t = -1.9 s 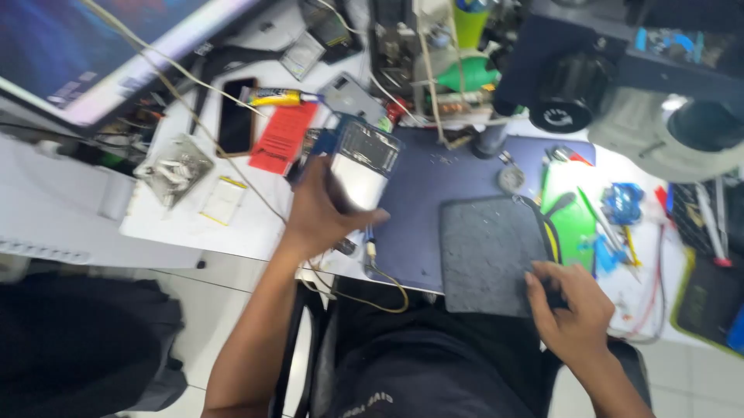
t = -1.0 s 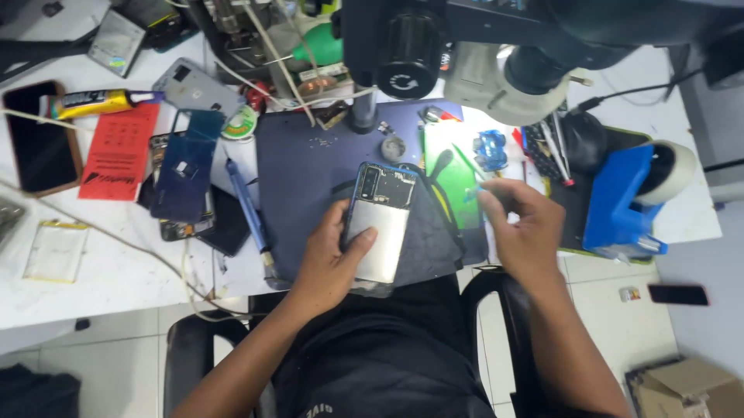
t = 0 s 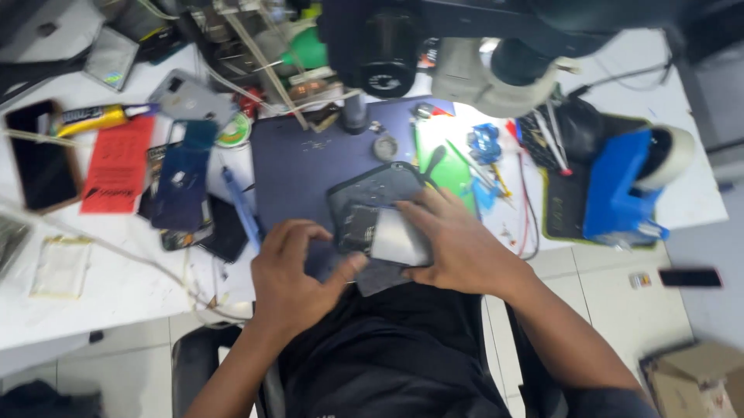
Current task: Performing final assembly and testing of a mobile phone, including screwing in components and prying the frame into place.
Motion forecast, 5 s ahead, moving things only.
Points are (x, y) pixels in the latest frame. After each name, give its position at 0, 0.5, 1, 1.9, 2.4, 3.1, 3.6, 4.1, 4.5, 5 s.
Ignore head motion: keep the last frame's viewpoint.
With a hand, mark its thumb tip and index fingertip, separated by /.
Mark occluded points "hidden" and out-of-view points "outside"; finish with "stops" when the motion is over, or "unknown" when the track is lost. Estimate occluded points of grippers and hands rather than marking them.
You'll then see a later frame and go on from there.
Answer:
opened phone with silver plate: (386, 235) (384, 227) (348, 229) (337, 235) (337, 236) (343, 237) (354, 234) stops
slim silver tool with red cap: (553, 142) (535, 130) (555, 122) (449, 168) (379, 198) (374, 193) (407, 182) (409, 183) hidden hidden
left hand: (368, 267)/(339, 228) (386, 262)/(359, 202) (365, 270)/(336, 207) (409, 239)/(387, 195) (409, 237)/(384, 198) (408, 231)/(384, 201) (338, 197)/(349, 192) (325, 185)/(319, 180) (398, 228)/(381, 206) (400, 227)/(384, 206)
right hand: (404, 275)/(387, 207) (543, 135)/(551, 131) (557, 146)/(556, 137) (400, 185)/(413, 182) (426, 191)/(421, 195) (393, 191)/(401, 186) (428, 173)/(428, 173) (423, 182)/(431, 182) (446, 188)/(419, 188) (419, 196)/(409, 185)

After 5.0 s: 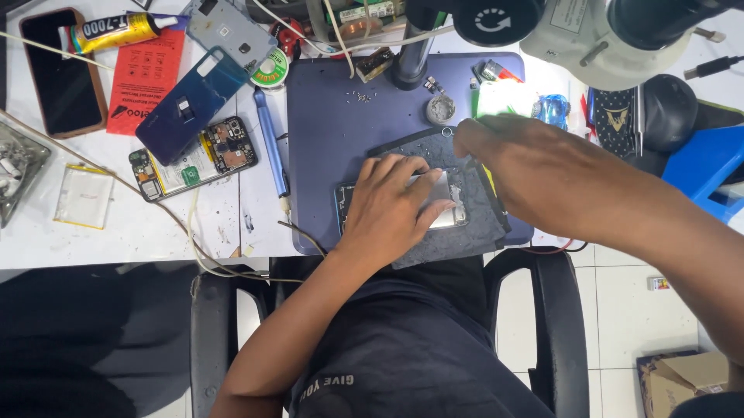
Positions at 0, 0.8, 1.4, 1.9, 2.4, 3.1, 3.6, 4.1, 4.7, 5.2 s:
slim silver tool with red cap: hidden (512, 161) (518, 193) (507, 196) (577, 196) (622, 189) (575, 204) (549, 202) (520, 181) (510, 182)
left hand: (452, 201)/(438, 176) (451, 193)/(443, 178) (444, 192)/(450, 190) (454, 183)/(459, 179) (441, 197)/(447, 192) (332, 131)/(336, 126) (425, 171)/(422, 157) (434, 187)/(439, 189) (422, 213)/(401, 164) (428, 224)/(402, 172)
right hand: (487, 172)/(475, 157) (513, 175)/(511, 172) (526, 189)/(516, 185) (528, 189)/(511, 190) (569, 190)/(579, 181) (627, 189)/(634, 188) (555, 207)/(560, 199) (565, 194)/(570, 193) (514, 182)/(524, 181) (503, 189)/(516, 179)

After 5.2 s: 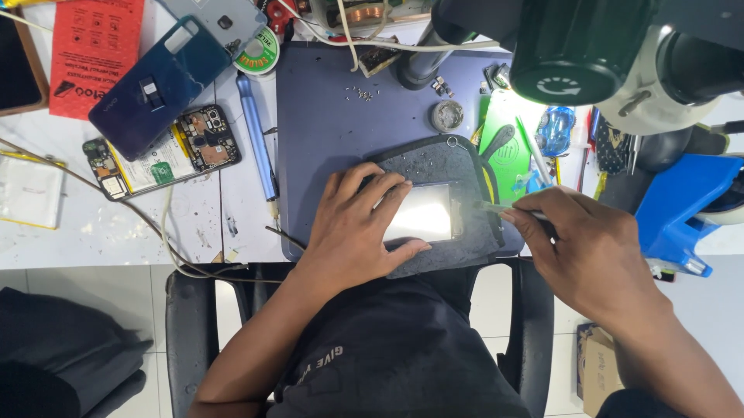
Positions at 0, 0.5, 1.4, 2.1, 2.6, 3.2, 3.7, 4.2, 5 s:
opened phone with silver plate: (409, 214) (406, 215) (408, 216) (407, 215) (390, 218) (409, 214) stops
slim silver tool with red cap: (517, 212) (480, 213) (481, 220) (498, 224) (523, 232) (613, 194) (618, 202) (684, 202) (693, 192)
left hand: (430, 244)/(406, 189) (427, 245)/(403, 190) (428, 246)/(404, 189) (428, 245)/(405, 190) (459, 218)/(455, 206) (345, 146)/(350, 137) (354, 130)/(359, 129) (322, 132)/(346, 133) (363, 156)/(345, 146)
right hand: (510, 219)/(524, 210) (493, 222)/(516, 218) (492, 232)/(499, 230) (499, 225)/(495, 204) (507, 228)/(499, 216) (603, 194)/(614, 192) (600, 204)/(609, 203) (643, 206)/(653, 204) (586, 182)/(590, 178)

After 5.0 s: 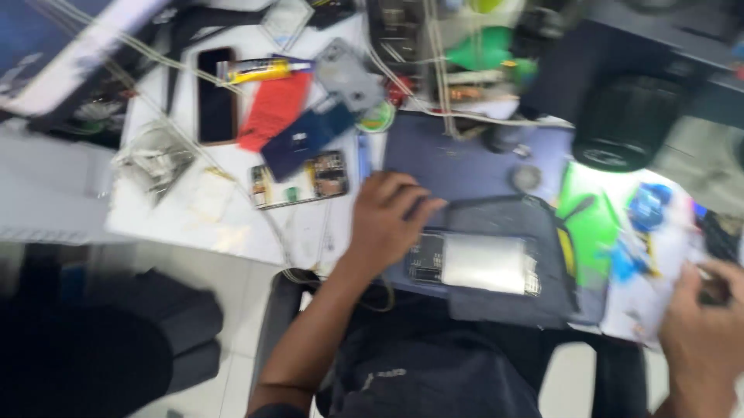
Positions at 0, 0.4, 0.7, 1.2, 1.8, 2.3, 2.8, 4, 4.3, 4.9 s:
opened phone with silver plate: (473, 262) (473, 262) (473, 262) (473, 262) (473, 262) (473, 262) (473, 262) (519, 288) (518, 288) (506, 279)
blue corded pen-shaped rotary tool: (364, 157) (364, 157) (377, 152) (439, 229) (516, 329) (409, 337) (545, 371) (582, 314) (565, 307) (532, 292)
left hand: (453, 205)/(439, 196) (393, 171)/(381, 176) (375, 161)/(359, 169) (443, 263)/(443, 244) (528, 344)/(517, 331) (524, 378)/(484, 378) (586, 345)/(597, 363) (538, 266)/(518, 234) (529, 267)/(519, 237) (519, 266)/(516, 236)
right hand: (702, 282)/(707, 279) (682, 279)/(685, 280) (674, 281)/(677, 283) (612, 298)/(612, 300) (548, 335)/(544, 334) (550, 378)/(544, 395) (519, 368)/(529, 353) (560, 347)/(539, 328) (543, 340)/(533, 318) (525, 312)/(545, 273)

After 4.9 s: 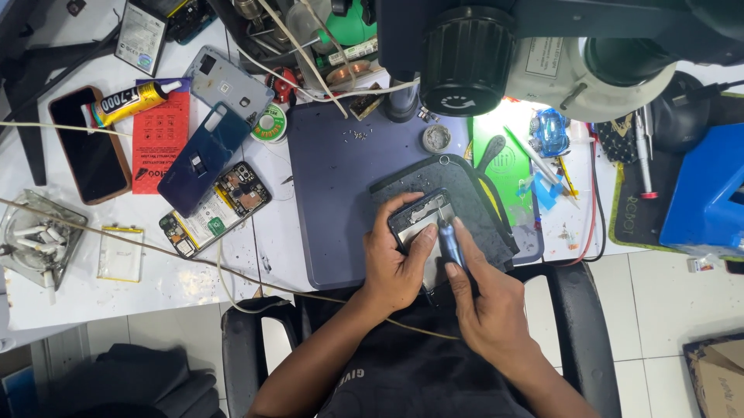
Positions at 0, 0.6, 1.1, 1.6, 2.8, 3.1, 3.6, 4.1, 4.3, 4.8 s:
left hand: (432, 226)/(421, 198) (430, 229)/(421, 202) (430, 234)/(422, 203) (430, 234)/(422, 203) (432, 241)/(423, 203) (426, 245)/(424, 202) stops

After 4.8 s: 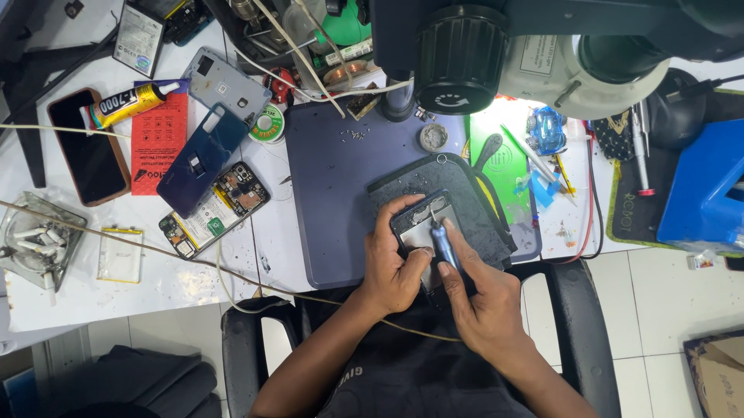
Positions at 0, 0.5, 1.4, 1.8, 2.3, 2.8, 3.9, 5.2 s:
blue corded pen-shaped rotary tool: (444, 246) (441, 247) (438, 249) (439, 250) (439, 251) (447, 246) (461, 242) (458, 239)
right hand: (444, 269)/(448, 228) (443, 271)/(446, 228) (443, 271)/(445, 229) (441, 273)/(443, 231) (441, 272)/(443, 230) (448, 266)/(452, 225) (458, 263)/(466, 221) (457, 260)/(465, 217)

